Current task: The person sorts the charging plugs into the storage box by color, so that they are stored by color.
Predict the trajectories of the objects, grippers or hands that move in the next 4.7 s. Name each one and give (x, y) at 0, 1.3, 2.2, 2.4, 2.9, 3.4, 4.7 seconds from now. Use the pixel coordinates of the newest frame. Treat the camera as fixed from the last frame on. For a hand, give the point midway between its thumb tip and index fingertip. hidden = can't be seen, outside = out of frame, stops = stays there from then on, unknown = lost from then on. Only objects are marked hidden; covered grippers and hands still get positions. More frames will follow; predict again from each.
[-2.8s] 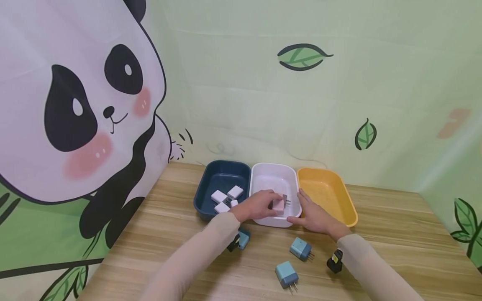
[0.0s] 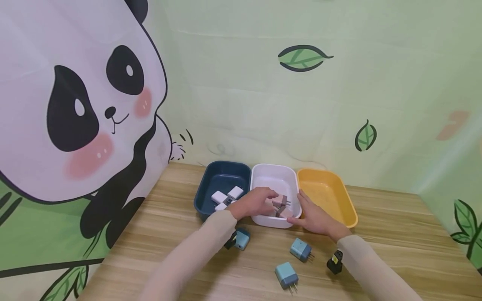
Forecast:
blue charging plug: (242, 239) (242, 239) (241, 239) (242, 239) (241, 239) (241, 241) (258, 238)
left hand: (271, 198) (250, 225) (245, 232) (245, 232) (244, 233) (243, 235) (259, 232)

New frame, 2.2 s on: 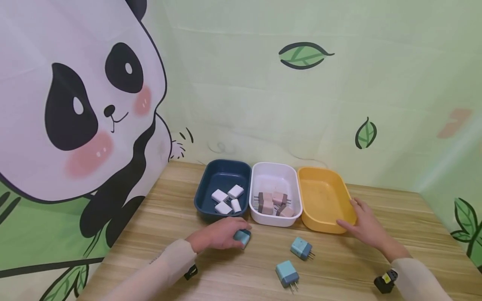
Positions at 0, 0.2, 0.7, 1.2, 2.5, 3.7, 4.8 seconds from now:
blue charging plug: (242, 237) (242, 238) (242, 238) (242, 240) (259, 237) (288, 220) (300, 213)
left hand: (245, 230) (245, 231) (244, 232) (244, 234) (259, 230) (287, 214) (298, 206)

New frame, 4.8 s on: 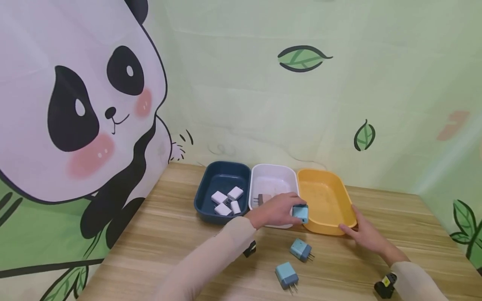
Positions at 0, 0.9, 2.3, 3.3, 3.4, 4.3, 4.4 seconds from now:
blue charging plug: (300, 214) (305, 210) (309, 206) (312, 208) (312, 208) (320, 214) (320, 214)
left hand: (297, 208) (302, 204) (305, 201) (307, 203) (306, 203) (295, 205) (293, 210)

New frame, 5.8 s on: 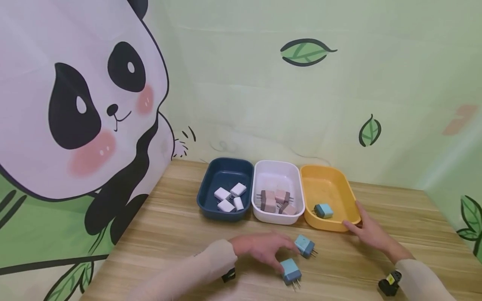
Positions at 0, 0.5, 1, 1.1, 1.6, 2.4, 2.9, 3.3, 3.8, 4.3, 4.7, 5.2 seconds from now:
blue charging plug: (291, 271) (290, 271) (290, 270) (290, 269) (287, 261) (296, 230) (303, 209) (307, 200) (309, 196) (311, 196) (313, 194) (316, 195)
left hand: (286, 254) (285, 259) (286, 262) (286, 261) (283, 254) (292, 226) (298, 207) (301, 197) (304, 193) (306, 193) stops

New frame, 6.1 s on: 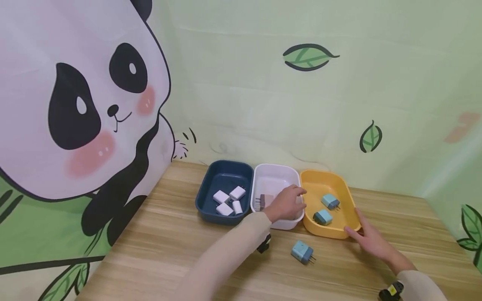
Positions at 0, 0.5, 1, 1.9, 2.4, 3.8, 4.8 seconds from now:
left hand: (298, 194) (297, 211) (296, 230) (298, 238) (300, 240) stops

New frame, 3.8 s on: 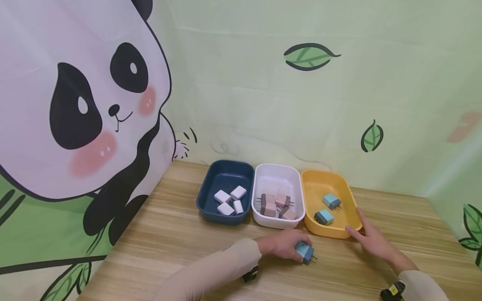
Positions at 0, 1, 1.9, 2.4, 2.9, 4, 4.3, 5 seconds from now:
blue charging plug: (304, 252) (302, 247) (304, 238) (305, 231) (308, 224) (311, 214) (311, 213) (314, 211)
left hand: (299, 245) (298, 242) (301, 232) (303, 226) (305, 219) (308, 209) (307, 208) (310, 205)

